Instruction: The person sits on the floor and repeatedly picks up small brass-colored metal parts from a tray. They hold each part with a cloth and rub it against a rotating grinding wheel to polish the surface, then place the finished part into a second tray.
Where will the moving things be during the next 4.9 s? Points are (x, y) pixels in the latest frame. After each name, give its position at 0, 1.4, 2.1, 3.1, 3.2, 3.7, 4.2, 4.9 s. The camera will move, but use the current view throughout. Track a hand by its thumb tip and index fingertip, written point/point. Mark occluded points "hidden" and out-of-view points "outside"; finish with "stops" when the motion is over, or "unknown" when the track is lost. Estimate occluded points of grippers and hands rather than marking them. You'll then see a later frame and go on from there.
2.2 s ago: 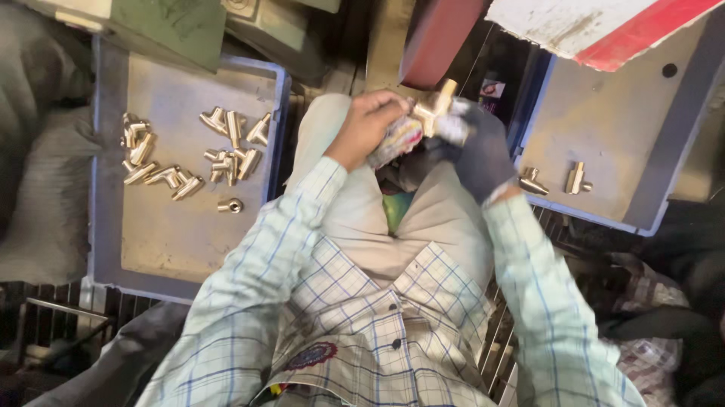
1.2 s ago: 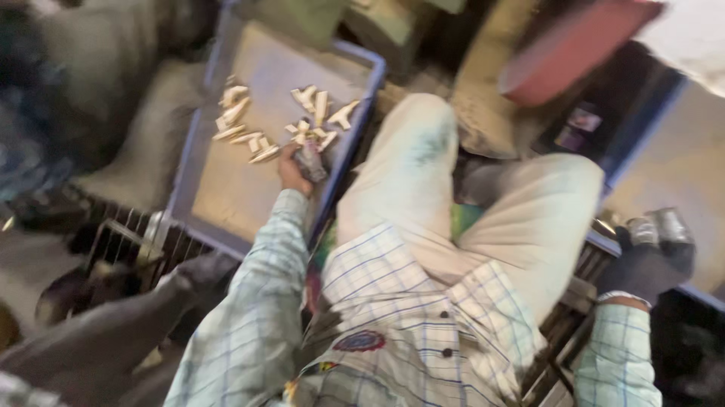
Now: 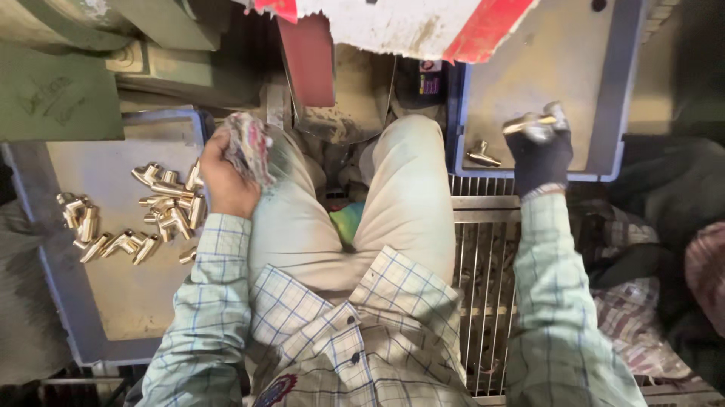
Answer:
multicolored cloth rag: (249, 147) (327, 152) (325, 144) (323, 157) (322, 151) (323, 148) (323, 148) (299, 224)
brass tap body: (530, 123) (339, 117) (340, 118) (339, 127) (339, 120) (338, 111) (333, 116) (327, 210)
left hand: (222, 136)/(234, 119) (322, 120)/(324, 122) (318, 112)/(326, 112) (316, 123)/(325, 129) (315, 116)/(324, 123) (314, 112)/(321, 115) (316, 113)/(326, 115) (300, 215)/(297, 197)
right hand: (515, 128)/(532, 116) (351, 125)/(352, 102) (355, 116)/(347, 96) (348, 136)/(346, 106) (346, 129)/(346, 99) (344, 121)/(348, 100) (358, 123)/(347, 95) (312, 261)/(328, 177)

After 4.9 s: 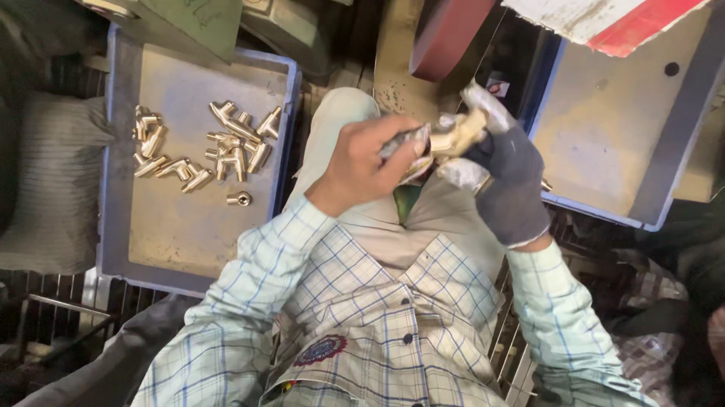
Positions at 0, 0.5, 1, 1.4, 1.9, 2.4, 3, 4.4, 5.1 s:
multicolored cloth rag: (410, 154) (410, 181) (406, 123) (403, 118) (405, 120) (349, 143) (263, 137) (398, 174) (401, 122)
brass tap body: (457, 136) (450, 154) (439, 93) (430, 88) (438, 89) (375, 116) hidden hidden hidden
brass tap body: (546, 184) (546, 184) (546, 184) (546, 184) (546, 184) (546, 184) (534, 161) (430, 147) (420, 102)
left hand: (415, 144)/(416, 128) (410, 153)/(416, 144) (410, 92)/(412, 98) (410, 86)/(416, 89) (410, 89)/(413, 93) (356, 135)/(351, 119) (239, 116)/(254, 111) (402, 143)/(403, 138) (402, 92)/(404, 94)
right hand: (444, 170)/(472, 103) (455, 156)/(466, 133) (436, 101)/(452, 73) (446, 89)/(463, 56) (448, 88)/(440, 96) (441, 130)/(445, 90) (521, 168)/(549, 150) (425, 160)/(447, 126) (436, 100)/(441, 82)

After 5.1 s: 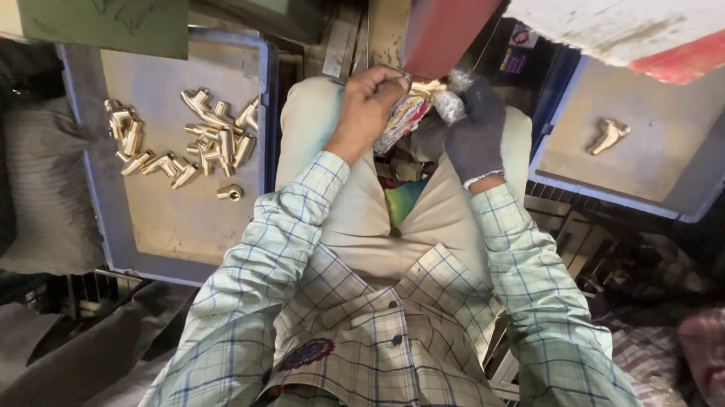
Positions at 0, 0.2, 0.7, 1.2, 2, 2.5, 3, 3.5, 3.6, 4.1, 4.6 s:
multicolored cloth rag: (402, 121) (401, 119) (401, 118) (396, 206) (403, 123) (399, 123) (405, 122) (388, 224) (383, 246) (357, 201) (362, 178)
brass tap body: (427, 87) (427, 95) (432, 84) (437, 178) (432, 88) (424, 95) (430, 86) (445, 188) (452, 214) (429, 198) (359, 192)
left hand: (403, 85)/(407, 86) (402, 81)/(408, 83) (404, 77)/(412, 81) (399, 175)/(411, 156) (405, 83)/(409, 85) (401, 83)/(410, 87) (407, 84)/(412, 93) (394, 217)/(392, 197) (393, 244)/(390, 223) (330, 174)/(355, 165) (357, 169)/(380, 150)
right hand: (443, 97)/(449, 76) (446, 90)/(452, 77) (455, 77)/(444, 77) (449, 202)/(457, 163) (433, 101)/(446, 80) (446, 95)/(448, 93) (445, 105)/(442, 102) (422, 256)/(454, 174) (422, 242)/(449, 197) (430, 208)/(442, 187) (401, 206)/(398, 181)

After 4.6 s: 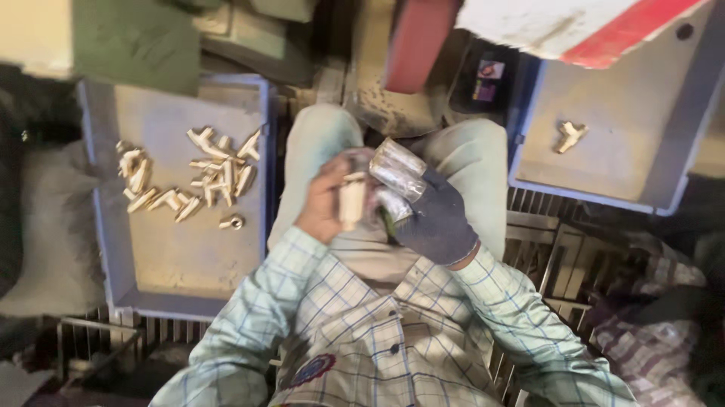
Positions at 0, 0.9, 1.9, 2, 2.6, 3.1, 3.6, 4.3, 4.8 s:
multicolored cloth rag: (353, 181) (224, 180) (377, 206) (382, 219) (390, 218) (388, 157) (389, 142) (390, 141) (386, 197)
brass tap body: (570, 136) (536, 148) (431, 198) (422, 188) (425, 183) (415, 126) (409, 115) (412, 114) (422, 180)
left hand: (348, 171)/(367, 156) (202, 152)/(208, 154) (357, 176)/(386, 178) (364, 187)/(390, 187) (388, 186)/(402, 179) (391, 125)/(394, 128) (389, 109)/(395, 114) (388, 109)/(393, 115) (390, 181)/(394, 163)
right hand: (387, 192)/(382, 165) (537, 141)/(544, 131) (422, 222)/(436, 177) (417, 223)/(430, 172) (417, 200)/(436, 165) (425, 137)/(431, 111) (422, 117)/(426, 101) (428, 107)/(422, 108) (432, 200)/(436, 165)

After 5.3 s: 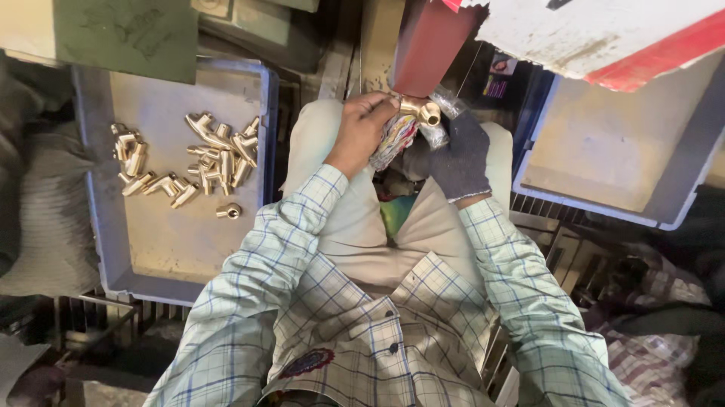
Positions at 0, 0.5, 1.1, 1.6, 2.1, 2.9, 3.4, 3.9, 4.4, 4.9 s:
multicolored cloth rag: (394, 140) (392, 136) (394, 131) (386, 179) (375, 251) (392, 152) (390, 139) (396, 136) (380, 204) (341, 226)
brass tap body: (420, 110) (416, 103) (418, 104) (418, 151) (437, 228) (424, 122) (415, 103) (420, 106) (428, 180) (353, 219)
left hand: (395, 103)/(404, 111) (393, 100)/(400, 105) (396, 97)/(403, 102) (389, 151)/(391, 141) (368, 223)/(384, 214) (395, 116)/(397, 118) (393, 102)/(397, 106) (397, 101)/(404, 106) (376, 176)/(385, 164) (320, 193)/(345, 175)
right hand: (425, 122)/(436, 95) (427, 110)/(436, 91) (441, 114)/(429, 106) (434, 161)/(425, 127) (420, 224)/(452, 208) (422, 132)/(436, 103) (427, 111)/(439, 78) (433, 112)/(426, 114) (416, 215)/(429, 143) (357, 221)/(352, 204)

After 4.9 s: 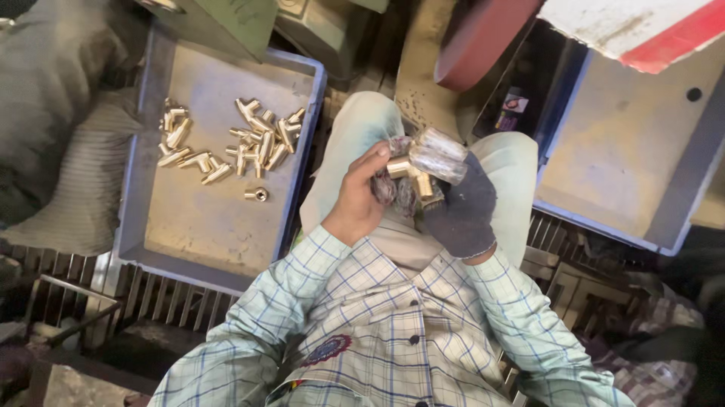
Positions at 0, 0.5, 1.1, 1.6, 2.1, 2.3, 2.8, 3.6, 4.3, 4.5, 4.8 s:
multicolored cloth rag: (393, 187) (386, 150) (283, 151) (315, 119) (420, 137) (422, 136) (422, 145) (426, 143) (417, 189) (422, 187) (431, 156)
brass tap body: (412, 174) (418, 151) (276, 127) hidden hidden hidden hidden hidden hidden hidden hidden
brass tap body: hidden hidden hidden hidden (654, 154) (654, 154) (631, 153) (654, 180) (462, 167) (462, 164) (472, 130)
left hand: (382, 151)/(403, 140) (393, 157)/(393, 127) (260, 138)/(270, 134) (301, 109)/(308, 100) (425, 129)/(428, 119) (426, 129)/(427, 121) (431, 141)/(430, 135) (419, 118)/(436, 124) (420, 156)/(434, 164) (430, 159)/(436, 157) (442, 127)/(442, 125)
right hand: (420, 172)/(423, 150) (418, 170)/(440, 135) (411, 169)/(416, 142) (430, 173)/(419, 148) (587, 151)/(583, 132) (588, 166)/(601, 155) (609, 152)/(622, 160) (707, 192)/(665, 163) (450, 181)/(473, 137) (461, 175)/(480, 144) (473, 144)/(487, 119)

